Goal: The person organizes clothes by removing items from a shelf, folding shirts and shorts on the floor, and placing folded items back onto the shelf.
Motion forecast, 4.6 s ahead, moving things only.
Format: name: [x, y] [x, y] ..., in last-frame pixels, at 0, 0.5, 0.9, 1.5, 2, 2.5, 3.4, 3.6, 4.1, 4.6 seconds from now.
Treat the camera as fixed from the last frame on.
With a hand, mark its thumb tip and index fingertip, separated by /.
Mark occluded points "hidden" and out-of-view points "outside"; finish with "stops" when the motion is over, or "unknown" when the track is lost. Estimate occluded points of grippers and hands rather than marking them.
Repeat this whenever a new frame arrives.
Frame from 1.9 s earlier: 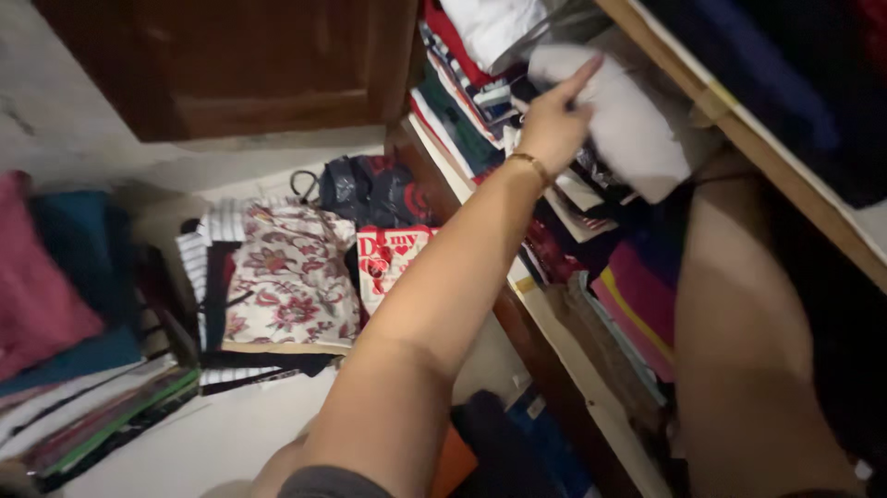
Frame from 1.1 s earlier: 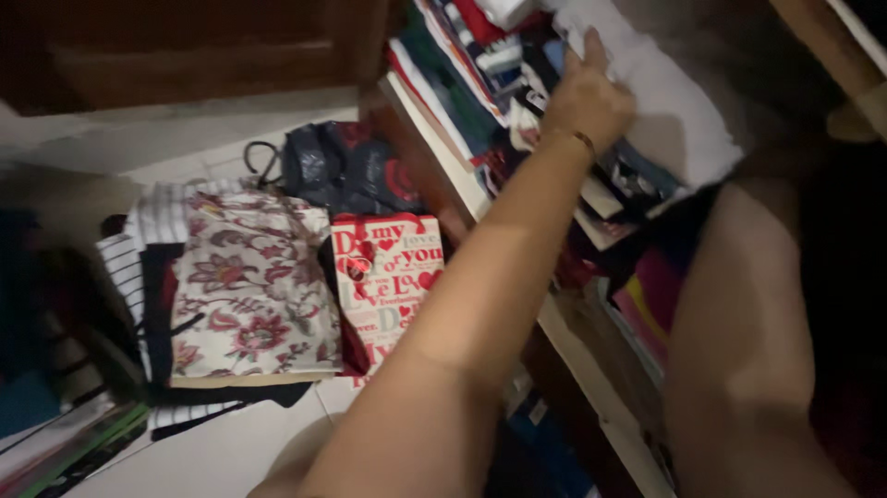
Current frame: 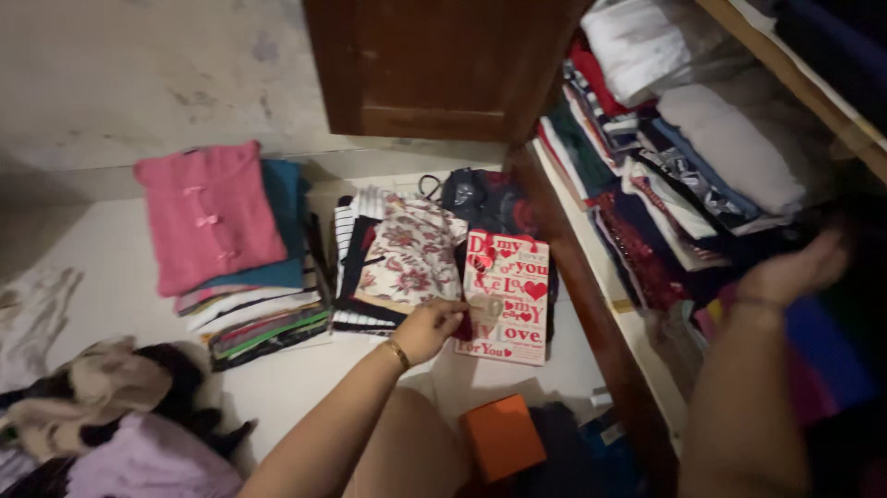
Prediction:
pink polka-dot ruffled shorts: [155, 461] [155, 461] [155, 461] outside outside outside outside outside outside outside
left hand: [461, 319]/[466, 310] [351, 393]/[360, 376] outside/[201, 493] outside outside outside outside outside outside outside
right hand: [799, 228]/[809, 219] [426, 321]/[406, 323] [275, 441]/[271, 451] outside/[176, 470] outside outside outside outside outside outside

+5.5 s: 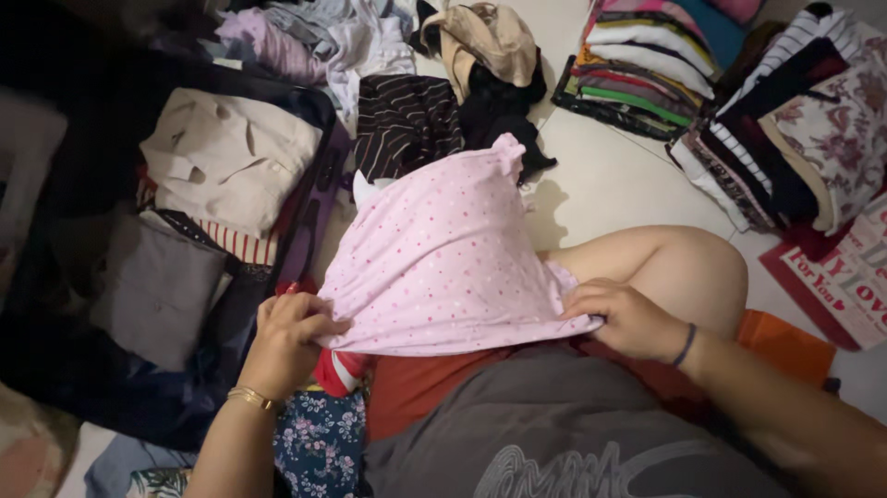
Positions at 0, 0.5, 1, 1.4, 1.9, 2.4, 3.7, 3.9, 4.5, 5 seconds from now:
pink polka-dot ruffled shorts: [443, 260] [428, 256] [406, 264] [377, 285] [472, 249] [475, 257] [505, 287] [489, 292] [173, 185] [166, 202]
left hand: [328, 331]/[343, 329] [314, 348]/[336, 333] [303, 345]/[310, 342] [246, 362]/[236, 387] [555, 222]/[588, 163] [437, 225]/[400, 227] [355, 236]/[398, 197] [327, 190]/[402, 224] [97, 231]/[47, 212] [213, 260]/[178, 267]
right hand: [581, 329]/[566, 318] [522, 228]/[512, 226] [446, 299]/[437, 243] [396, 290]/[381, 242] [442, 305]/[429, 261] [444, 295]/[430, 248] [561, 207]/[532, 188] [559, 186]/[526, 138] [244, 134]/[212, 110] [247, 160]/[234, 136]

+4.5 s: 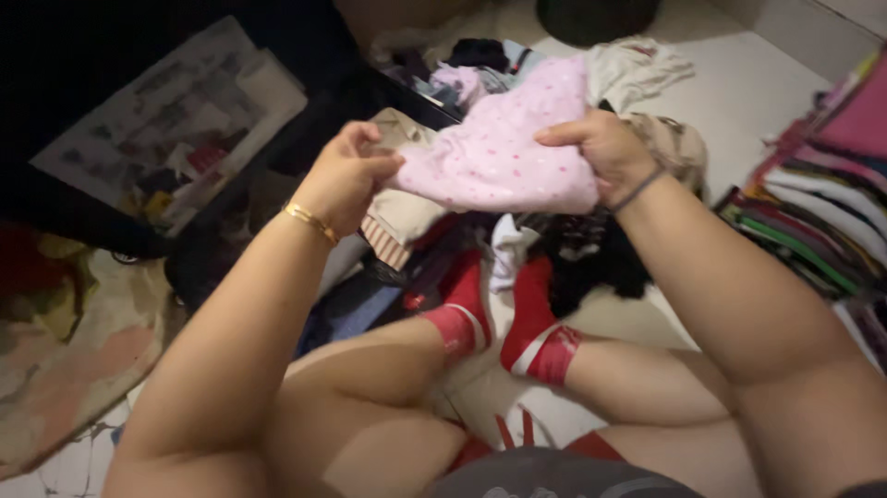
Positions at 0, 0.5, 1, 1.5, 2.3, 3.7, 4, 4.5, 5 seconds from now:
pink polka-dot ruffled shorts: [510, 149] [405, 172] [403, 176] [411, 178] stops
black striped garment: [573, 187] [573, 187] [573, 187] [573, 187] [573, 187] [506, 195] [521, 213] [593, 206] [576, 230]
left hand: [401, 161]/[382, 136] [393, 221]/[365, 215] [415, 229]/[394, 237] [406, 224]/[403, 235] [415, 233]/[396, 237] [491, 183]/[505, 166] [485, 181]/[513, 163] [519, 205]/[517, 155] [512, 177]/[517, 153]
right hand: [542, 136]/[519, 112] [452, 158]/[452, 137] [444, 188]/[416, 161] [431, 214]/[416, 199] [499, 171]/[496, 163] [515, 205]/[517, 191] [531, 184]/[521, 116] [559, 152]/[570, 125] [551, 186]/[570, 151]

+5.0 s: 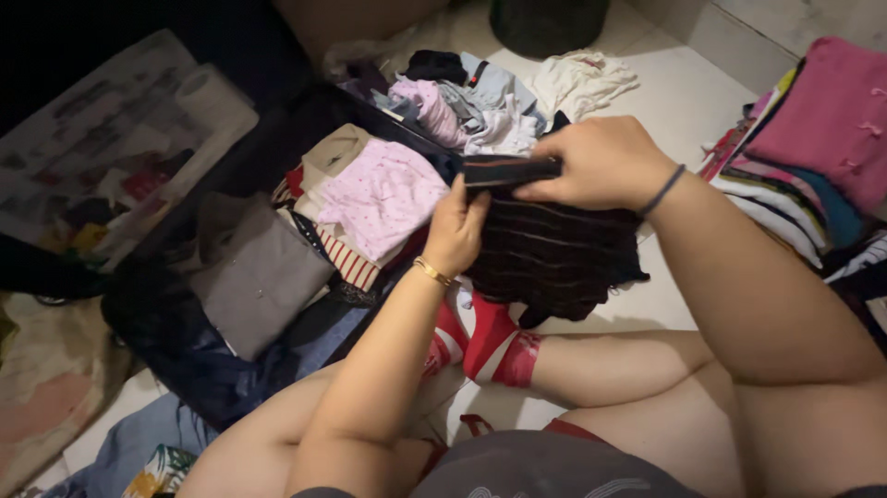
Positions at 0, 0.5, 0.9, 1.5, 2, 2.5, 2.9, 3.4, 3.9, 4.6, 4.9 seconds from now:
black striped garment: [547, 238] [537, 244] [463, 171] [245, 220] [260, 274] [255, 279] [252, 267] stops
pink polka-dot top: [430, 109] [430, 109] [430, 109] [430, 109] [430, 109] [430, 109] [423, 103] [430, 92] [509, 41] [591, 286] [627, 279]
left hand: [483, 190]/[487, 166] [441, 200]/[441, 191] [504, 293]/[528, 304] [285, 168]/[273, 132] [184, 267]/[218, 272] [230, 217]/[208, 207] [395, 229]/[391, 201] [389, 243]/[389, 211] [445, 178]/[433, 151] [559, 247]/[564, 232] [543, 257]/[547, 252]
right hand: [523, 198]/[538, 163] [525, 198]/[513, 189] [480, 118]/[465, 108] [312, 230]/[303, 205] [307, 312]/[312, 310] [418, 148]/[417, 148] [424, 125]/[446, 107] [453, 91]/[455, 80] [552, 25]/outside [652, 258]/[609, 254] [687, 237]/[661, 235]

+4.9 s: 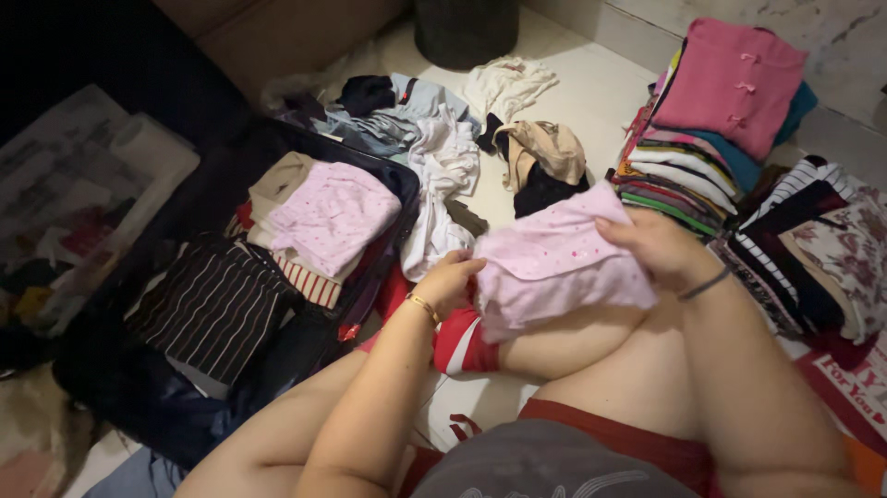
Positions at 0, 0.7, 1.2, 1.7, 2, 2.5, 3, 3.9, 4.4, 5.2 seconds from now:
pink polka-dot top: [561, 266] [447, 261] [424, 246] [311, 184] [336, 215] [342, 218] [331, 215] stops
light grey drawstring shorts: [413, 113] [413, 113] [413, 113] [413, 113] [413, 113] [413, 113] [413, 113] [426, 109] [420, 88] [462, 214]
left hand: [487, 257]/[492, 252] [404, 218]/[469, 209] [370, 212]/[427, 197] [210, 178]/[258, 145] [304, 206]/[304, 198] [298, 213]/[272, 189] [367, 236]/[362, 212] [374, 211]/[372, 186] [380, 201]/[377, 178] [372, 220]/[420, 187]
right hand: [603, 219]/[583, 222] [514, 336]/[479, 312] [464, 254]/[454, 233] [360, 184]/[360, 173] [374, 218]/[387, 202] [369, 223]/[415, 226] [373, 233]/[397, 196] [408, 143]/[411, 126] [444, 67]/[443, 58] [532, 201]/[513, 187]

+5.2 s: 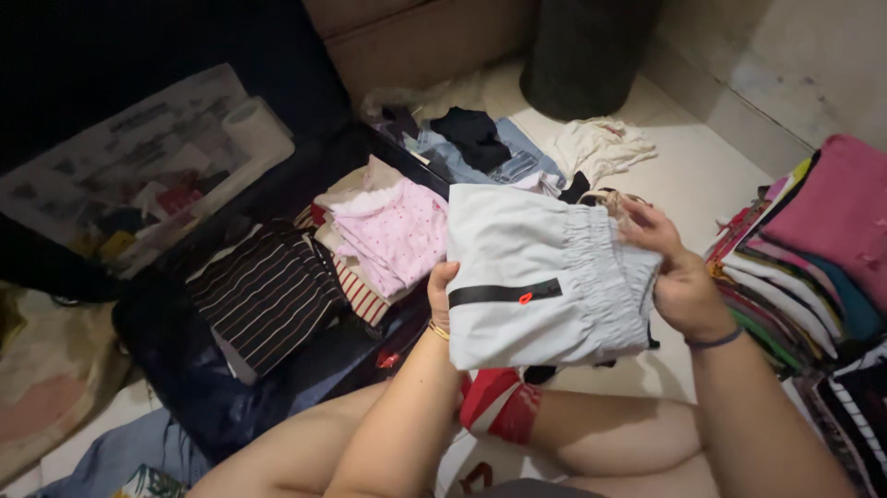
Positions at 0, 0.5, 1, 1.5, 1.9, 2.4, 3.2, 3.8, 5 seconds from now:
light grey drawstring shorts: [547, 279] [543, 280] [399, 178] [389, 222] [406, 212] [430, 212] [611, 343] [615, 405] outside
left hand: [452, 261]/[507, 238] [519, 304]/[532, 245] [356, 224]/[370, 210] [376, 253]/[368, 240] [373, 221]/[379, 205] [367, 250]/[379, 220] [518, 299]/[530, 248] [487, 207]/[505, 203] [757, 428]/[785, 419]
right hand: [627, 285]/[614, 269] [605, 288]/[565, 286] [440, 177]/[426, 129] [455, 208]/[470, 182] [479, 194]/[447, 230] [468, 188]/[455, 138] [671, 344]/[662, 286] [657, 373]/[629, 334] outside/[761, 475]

